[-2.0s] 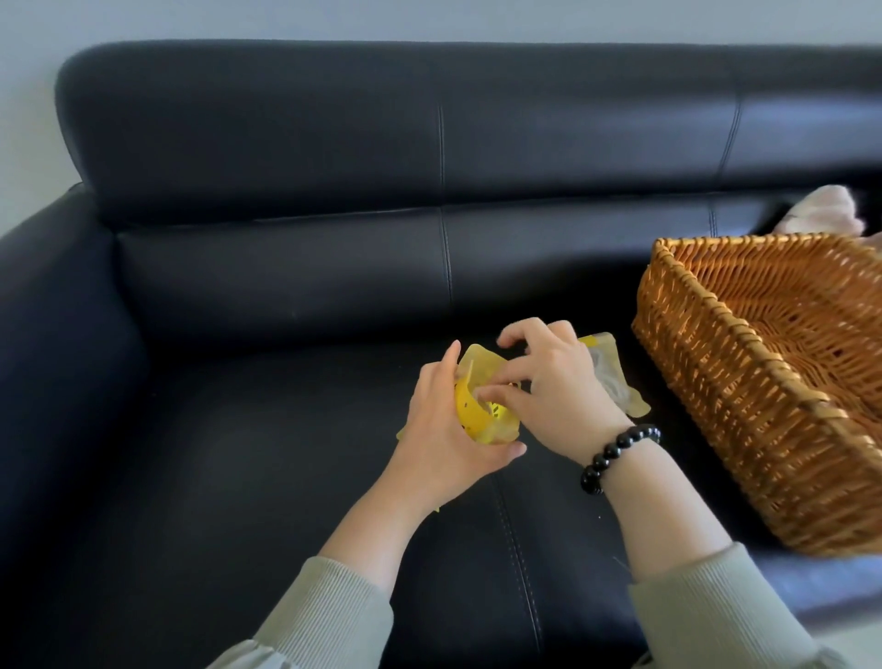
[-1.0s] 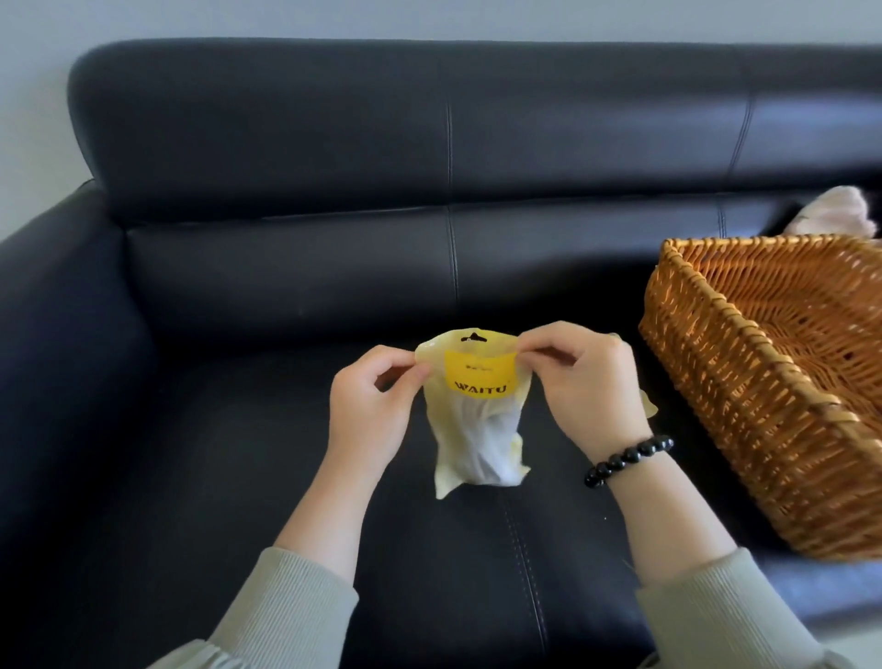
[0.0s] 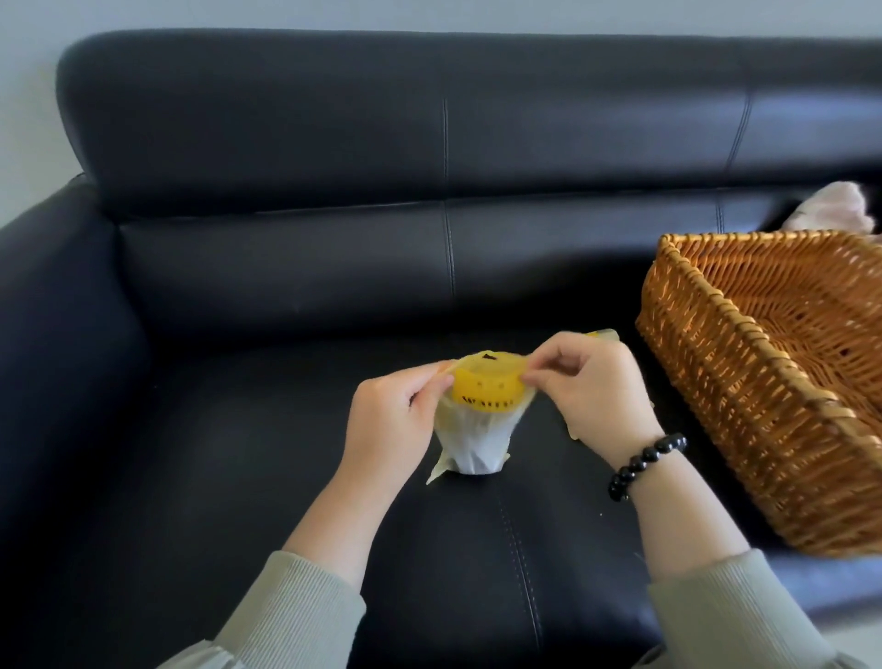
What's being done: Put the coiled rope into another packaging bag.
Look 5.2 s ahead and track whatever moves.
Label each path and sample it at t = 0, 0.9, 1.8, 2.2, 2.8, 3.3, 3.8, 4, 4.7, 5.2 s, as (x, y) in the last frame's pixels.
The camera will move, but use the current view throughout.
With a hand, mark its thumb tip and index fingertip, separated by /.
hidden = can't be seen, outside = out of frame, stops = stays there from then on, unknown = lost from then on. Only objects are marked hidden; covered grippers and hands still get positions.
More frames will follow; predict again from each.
yellow-topped bag of coiled rope: (480, 419) (480, 411) (474, 410) (472, 422) (474, 437) (476, 442) (477, 443) (478, 445) (478, 434) (467, 431)
left hand: (448, 367)/(458, 353) (437, 370)/(454, 351) (426, 364)/(441, 368) (432, 365)/(437, 371) (454, 386)/(453, 392) (454, 387)/(460, 395) (459, 390)/(472, 401) (467, 394)/(471, 406) (431, 371)/(440, 389) (407, 387)/(424, 392)
right hand: (519, 372)/(525, 376) (507, 350)/(489, 359) (506, 384)/(507, 373) (512, 369)/(516, 379) (489, 393)/(492, 393) (496, 390)/(491, 401) (481, 393)/(477, 403) (485, 393)/(493, 407) (518, 378)/(541, 401) (471, 464)/(480, 440)

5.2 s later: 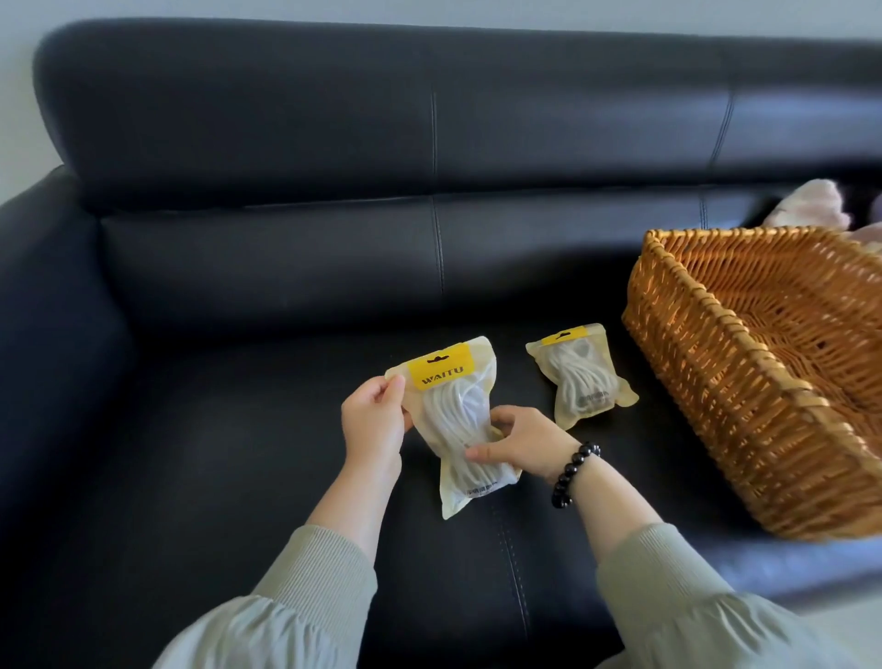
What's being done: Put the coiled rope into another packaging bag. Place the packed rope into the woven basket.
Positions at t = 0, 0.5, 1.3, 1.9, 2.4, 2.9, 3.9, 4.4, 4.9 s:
yellow-topped bag of coiled rope: (456, 423) (485, 414) (521, 365) (528, 363) (531, 375) (534, 386) (699, 249) (754, 245) (764, 254)
yellow-topped bag of coiled rope: (580, 374) (580, 374) (578, 364) (585, 376) (585, 376) (586, 374) (751, 263) (777, 330) (758, 312)
left hand: (396, 381)/(413, 385) (472, 396)/(467, 396) (545, 372)/(525, 342) (562, 360)/(547, 323) (580, 354)/(559, 305) (537, 369)/(493, 374) (678, 231)/(645, 247) (720, 233)/(685, 242) (725, 249)/(689, 252)
right hand: (460, 456)/(469, 433) (489, 412)/(510, 422) (566, 369)/(576, 343) (604, 365)/(621, 331) (662, 380)/(670, 323) (595, 362)/(626, 356) (746, 236)/(774, 253) (801, 319)/(793, 325) (780, 314)/(780, 335)

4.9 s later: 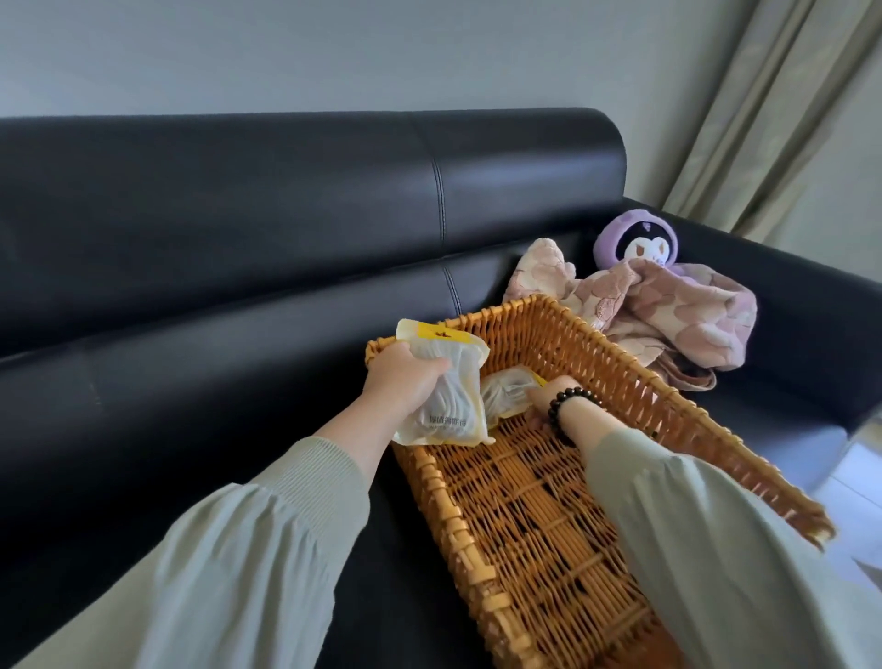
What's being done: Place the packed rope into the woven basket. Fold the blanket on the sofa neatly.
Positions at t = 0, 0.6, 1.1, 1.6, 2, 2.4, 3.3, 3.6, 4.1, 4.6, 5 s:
yellow-topped bag of coiled rope: (448, 386) (469, 428) (459, 436) (436, 435) (413, 447) (407, 380) stops
yellow-topped bag of coiled rope: (509, 393) (427, 409) stops
woven wicker basket: (565, 492) (578, 499) (578, 482) (579, 479) (540, 503) (474, 522) (436, 364) stops
left hand: (441, 354)/(417, 355) (400, 363)/(410, 339) (395, 387)/(359, 338) (403, 415)/(380, 399) (365, 425)/(354, 419) (282, 440)/(272, 424) (385, 503)/(387, 448) (365, 433)/(370, 381) (392, 374)/(387, 320) (502, 236)/(469, 180) (606, 197)/(571, 151)
right hand: (528, 391)/(531, 414) (481, 429)/(472, 423) (480, 423)/(464, 410) (443, 430)/(448, 433) (439, 448)/(443, 443) (425, 468)/(434, 460) (494, 497)/(483, 431) (439, 442)/(438, 392) (433, 377)/(449, 338) (551, 214)/(559, 182) (673, 185)/(660, 158)

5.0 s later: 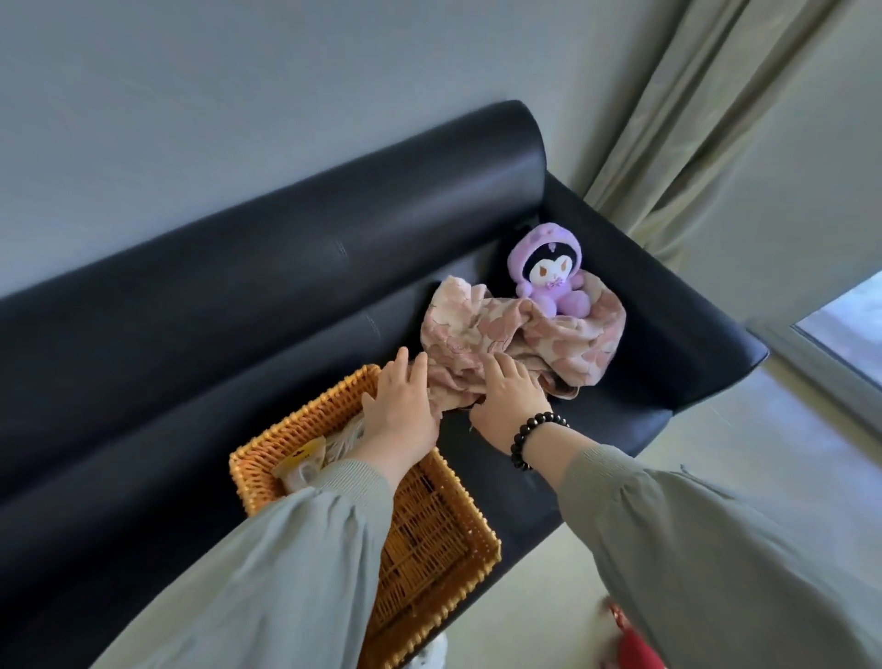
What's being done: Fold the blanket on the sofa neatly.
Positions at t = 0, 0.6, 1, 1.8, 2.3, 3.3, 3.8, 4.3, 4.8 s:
pink floral blanket with brown trim: (517, 338) (517, 338) (517, 338) (541, 352) (541, 354) (532, 373) (538, 369) (548, 369) (588, 362)
purple plush doll: (549, 272) (549, 272) (549, 272) (564, 278) (560, 266) (545, 285) (546, 281) (579, 282) (579, 282)
left hand: (432, 399)/(419, 342) (522, 292)/(500, 263) (530, 312)/(519, 275) (533, 341)/(527, 342) (527, 336)/(520, 344) (500, 312)/(503, 315) (496, 305)/(502, 310) (507, 295)/(510, 293) (504, 257)/(532, 262)
right hand: (472, 400)/(483, 346) (551, 295)/(564, 267) (570, 313)/(570, 294) (571, 261)/(562, 246) (580, 260)/(571, 240) (559, 274)/(542, 256) (561, 270)/(547, 259) (572, 279)/(559, 259) (566, 238)/(552, 235)

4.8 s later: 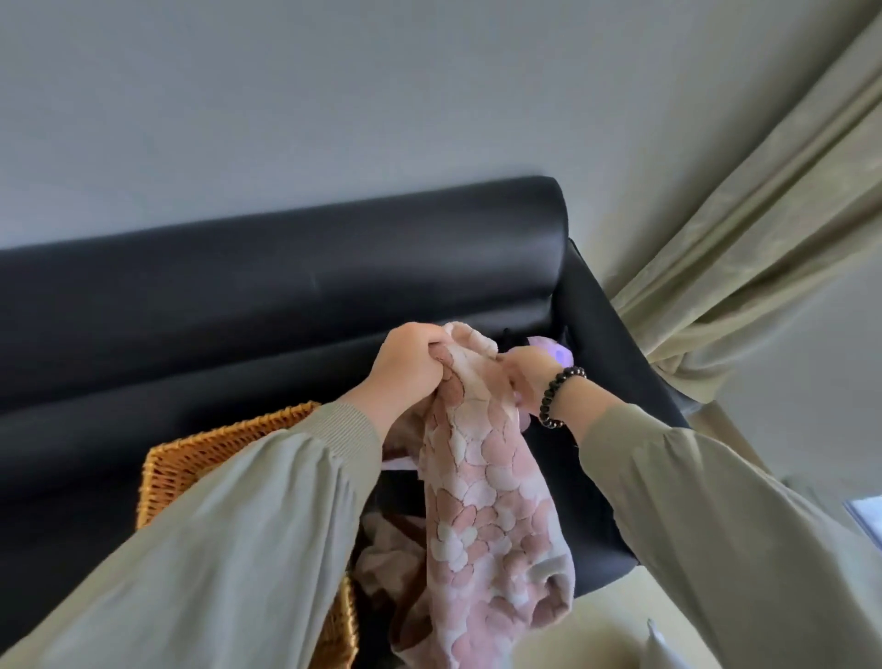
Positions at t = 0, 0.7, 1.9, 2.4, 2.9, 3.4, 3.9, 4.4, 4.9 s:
pink floral blanket with brown trim: (480, 503) (486, 500) (500, 360) (544, 297) (556, 323) (542, 322) (531, 323) (491, 330) (491, 326)
left hand: (424, 356)/(450, 370) (389, 303)/(426, 228) outside outside (471, 318)/outside (399, 132)/(357, 161) unknown
right hand: (504, 353)/(494, 344) (597, 259)/(613, 256) (532, 165)/(554, 217) outside outside outside (644, 59)/(674, 34) outside (551, 81)/(551, 99)

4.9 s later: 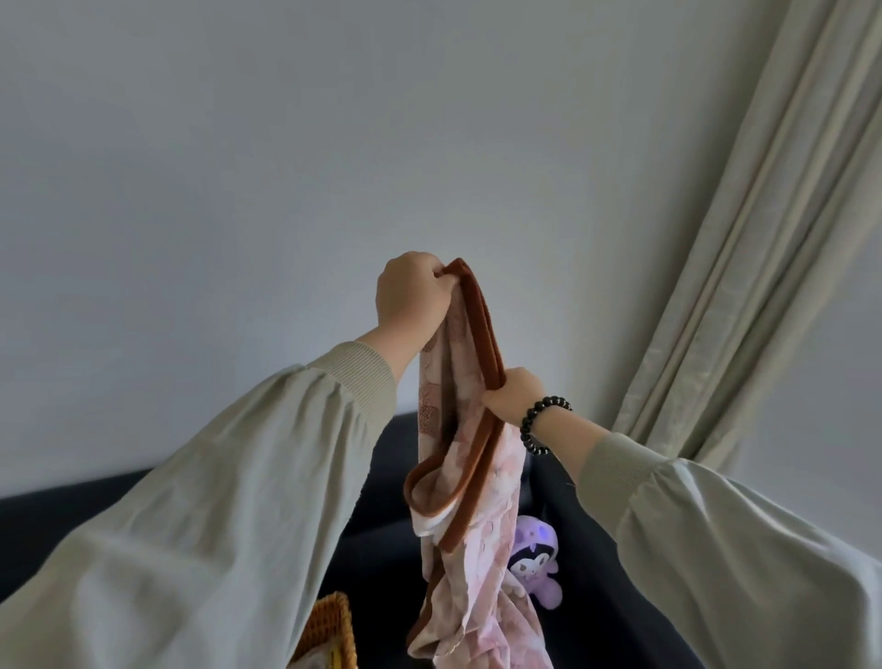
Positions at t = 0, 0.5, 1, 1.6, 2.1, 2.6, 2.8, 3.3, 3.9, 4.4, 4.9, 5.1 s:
pink floral blanket with brown trim: (471, 483) (458, 469) (464, 480) (467, 475) (464, 476) (463, 484) (459, 499) (481, 482) (469, 481) (463, 485) (465, 475) (466, 463)
left hand: (451, 271)/(443, 295) (361, 293)/(358, 303) (455, 359)/(456, 365) (408, 323)/(425, 318) (470, 356)/(446, 369) (425, 379)/(424, 390) (410, 348)/(393, 371) (406, 312)/(402, 333) (439, 332)/(442, 332) (445, 316)/(465, 349) (441, 330)/(467, 315) (432, 312)/(461, 292)
right hand: (482, 392)/(484, 395) (539, 365)/(530, 372) (479, 343)/(481, 354) (503, 391)/(524, 404) (500, 341)/(498, 348) (524, 332)/(525, 335) (540, 350)/(536, 371) (556, 337)/(558, 327) (486, 352)/(491, 362) (460, 348)/(480, 363) (485, 396)/(484, 390) (508, 415)/(506, 413)

